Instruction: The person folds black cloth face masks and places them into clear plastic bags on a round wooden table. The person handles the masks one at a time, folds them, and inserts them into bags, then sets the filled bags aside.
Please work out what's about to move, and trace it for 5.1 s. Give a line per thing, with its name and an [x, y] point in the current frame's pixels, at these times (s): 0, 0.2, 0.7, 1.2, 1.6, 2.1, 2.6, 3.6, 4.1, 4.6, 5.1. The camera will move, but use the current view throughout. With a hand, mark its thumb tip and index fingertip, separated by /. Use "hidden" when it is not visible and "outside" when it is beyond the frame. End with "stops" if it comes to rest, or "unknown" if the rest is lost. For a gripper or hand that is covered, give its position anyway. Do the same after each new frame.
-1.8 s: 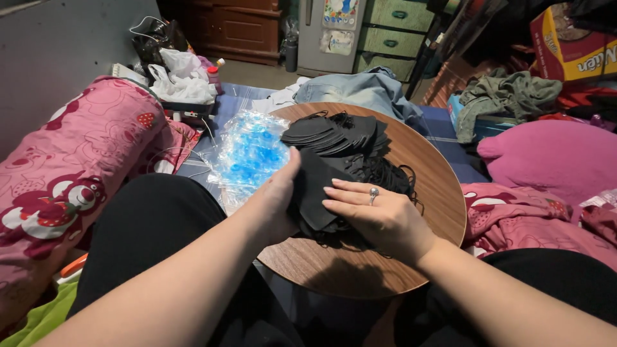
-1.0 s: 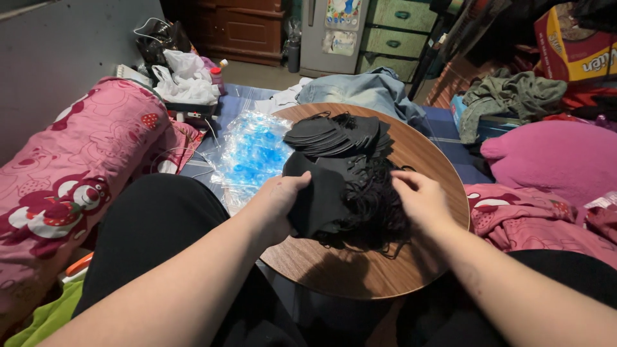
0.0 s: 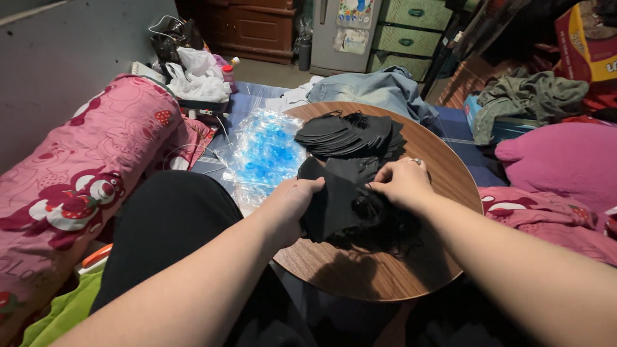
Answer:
small stack of black face masks: [330, 202] [329, 201] [332, 201] [330, 203] [332, 202] [328, 202] [331, 205] [338, 198] [308, 191] [316, 197] [321, 200]
black face mask: [357, 175] [356, 173] [381, 173] [380, 174] [387, 166] [325, 179] hidden hidden hidden hidden hidden
black face mask: hidden hidden hidden hidden hidden hidden hidden hidden [354, 178] [353, 176] [357, 165]
left hand: [335, 173]/[321, 185] [333, 175]/[321, 188] [336, 177]/[324, 190] [334, 178]/[322, 190] [340, 176]/[326, 190] [337, 168]/[335, 183] [332, 146]/[355, 182] [340, 159]/[337, 175] [294, 150]/[291, 166] [309, 163]/[297, 180] [310, 166]/[296, 183]
right hand: [369, 185]/[377, 182] [375, 178]/[382, 179] [401, 175]/[414, 187] [378, 185]/[363, 146] [387, 165]/[390, 156] [321, 184]/[318, 171] [325, 177]/[324, 167] [353, 169]/[349, 155] [365, 189]/[370, 178] [353, 185]/[362, 174] [365, 168]/[377, 166]

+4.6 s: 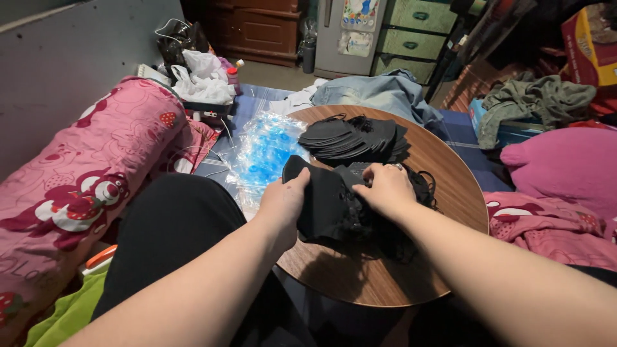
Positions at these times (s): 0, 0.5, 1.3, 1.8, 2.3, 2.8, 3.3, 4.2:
small stack of black face masks: [320, 200] [324, 204] [331, 202] [331, 206] [341, 209] stops
black face mask: [357, 179] [361, 168] [329, 192] hidden hidden hidden hidden hidden
black face mask: hidden hidden hidden hidden hidden [364, 177] [365, 181] [391, 146]
left hand: [313, 166]/[300, 183] [314, 169]/[300, 186] [301, 159]/[339, 176] [319, 154]/[339, 182] [355, 177]/[342, 191] [350, 180]/[333, 191] [344, 183]/[328, 196] [343, 179]/[327, 194]
right hand: [357, 188]/[366, 178] [369, 172]/[381, 169] [362, 212]/[343, 208] [373, 223]/[345, 222] [362, 198]/[362, 162] [369, 182]/[367, 175] [381, 189]/[385, 186] [406, 156]/[406, 151]

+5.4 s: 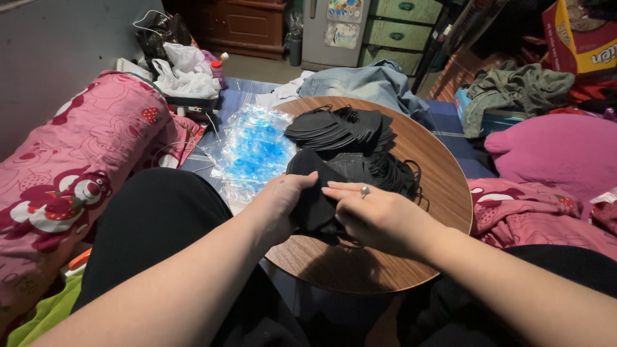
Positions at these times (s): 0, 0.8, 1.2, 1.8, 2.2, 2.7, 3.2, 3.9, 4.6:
small stack of black face masks: [316, 198] [330, 208] [329, 212] [325, 215] [323, 215] [326, 206] stops
black face mask: hidden hidden hidden hidden hidden hidden hidden [350, 172] [380, 168]
left hand: [328, 172]/[315, 183] [348, 172]/[331, 189] [355, 179]/[335, 195] [336, 176]/[325, 194] [338, 198]/[329, 197] [341, 170]/[331, 184] [331, 175]/[322, 187] [320, 182]/[312, 192] [318, 183]/[309, 193]
right hand: [338, 215]/[343, 217] [343, 177]/[330, 160] [335, 174]/[328, 155] [330, 258]/[319, 156] [333, 255]/[318, 161] [340, 241]/[327, 147] [345, 160]/[354, 146] [366, 181]/[371, 173] [396, 158]/[399, 158]

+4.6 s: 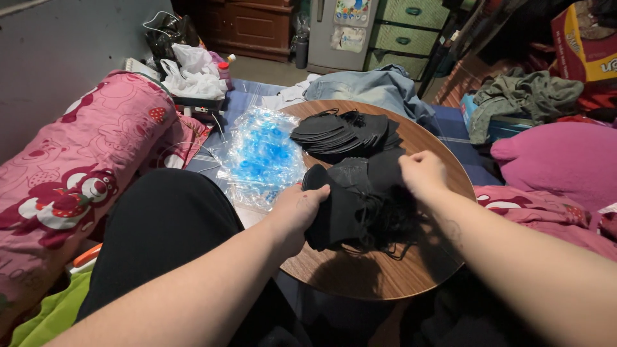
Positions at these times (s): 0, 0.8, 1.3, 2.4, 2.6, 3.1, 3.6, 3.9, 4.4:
small stack of black face masks: [334, 210] [326, 203] [322, 196] [322, 194] [331, 202] [333, 206] [321, 202] stops
black face mask: [386, 172] [329, 170] [320, 186] hidden hidden hidden hidden hidden hidden
left hand: [324, 186]/[315, 196] [342, 168]/[337, 175] [271, 146]/[316, 171] [329, 157]/[325, 176] [332, 163]/[321, 181] [340, 179]/[327, 194] [314, 176]/[301, 190] [312, 180]/[297, 192] [311, 180]/[296, 193]
right hand: [402, 162]/[405, 162] [354, 174]/[333, 161] [344, 198]/[322, 185] [325, 231]/[319, 202] [328, 245]/[331, 170] [346, 247]/[336, 156] [379, 167]/[386, 162] [377, 181]/[378, 175] [366, 184]/[370, 184]

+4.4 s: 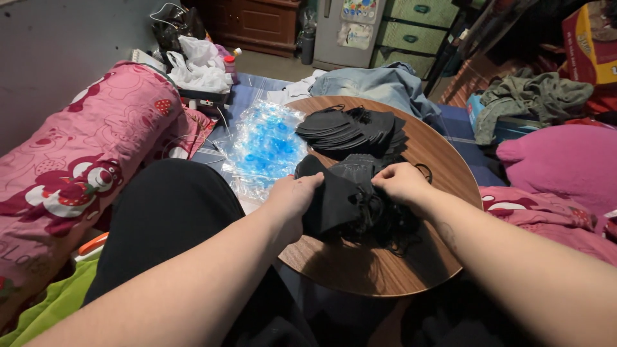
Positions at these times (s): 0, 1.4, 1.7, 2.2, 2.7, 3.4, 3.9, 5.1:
black face mask: [359, 172] [371, 169] [414, 160] [334, 176] [330, 184] [329, 185] [329, 185] hidden
left hand: [317, 176]/[301, 189] [325, 180]/[310, 193] [328, 179]/[311, 193] [334, 160]/[320, 181] [315, 146]/[332, 178] [285, 139]/[319, 176] [293, 136]/[320, 181] [344, 164]/[331, 190]
right hand: [371, 182]/[375, 182] [391, 166]/[405, 164] [428, 141]/[444, 133] [357, 201]/[347, 191] [351, 208]/[324, 178] [351, 212]/[320, 184] [350, 213]/[318, 185] [381, 170]/[386, 167]

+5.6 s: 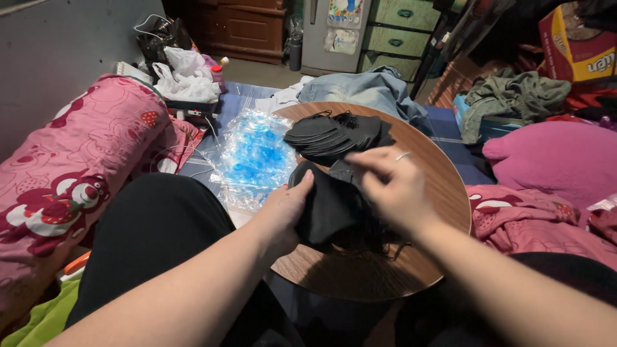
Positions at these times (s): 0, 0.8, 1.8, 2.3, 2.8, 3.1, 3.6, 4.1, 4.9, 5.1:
small stack of black face masks: [326, 206] [316, 203] [329, 213] [332, 218] [341, 216] [350, 214] [348, 216] [345, 218] [338, 215] [332, 221]
black face mask: [352, 170] [314, 192] hidden hidden hidden hidden hidden hidden hidden hidden
left hand: [326, 163]/[318, 192] [269, 154]/[312, 186] [344, 188]/[327, 196] [351, 196]/[332, 206] [302, 168]/[310, 205] [286, 212]/[276, 212] [274, 209]/[266, 203] [283, 207]/[278, 200] [301, 157]/[295, 159] [324, 182]/[317, 182]
right hand: [363, 172]/[351, 159] [335, 212]/[326, 210] [339, 252]/[340, 158] [333, 277]/[342, 158] [350, 203]/[351, 205] [360, 203]/[360, 204] [356, 205]/[357, 207] [356, 205]/[357, 210] [349, 214]/[353, 209] [348, 220]/[345, 207]

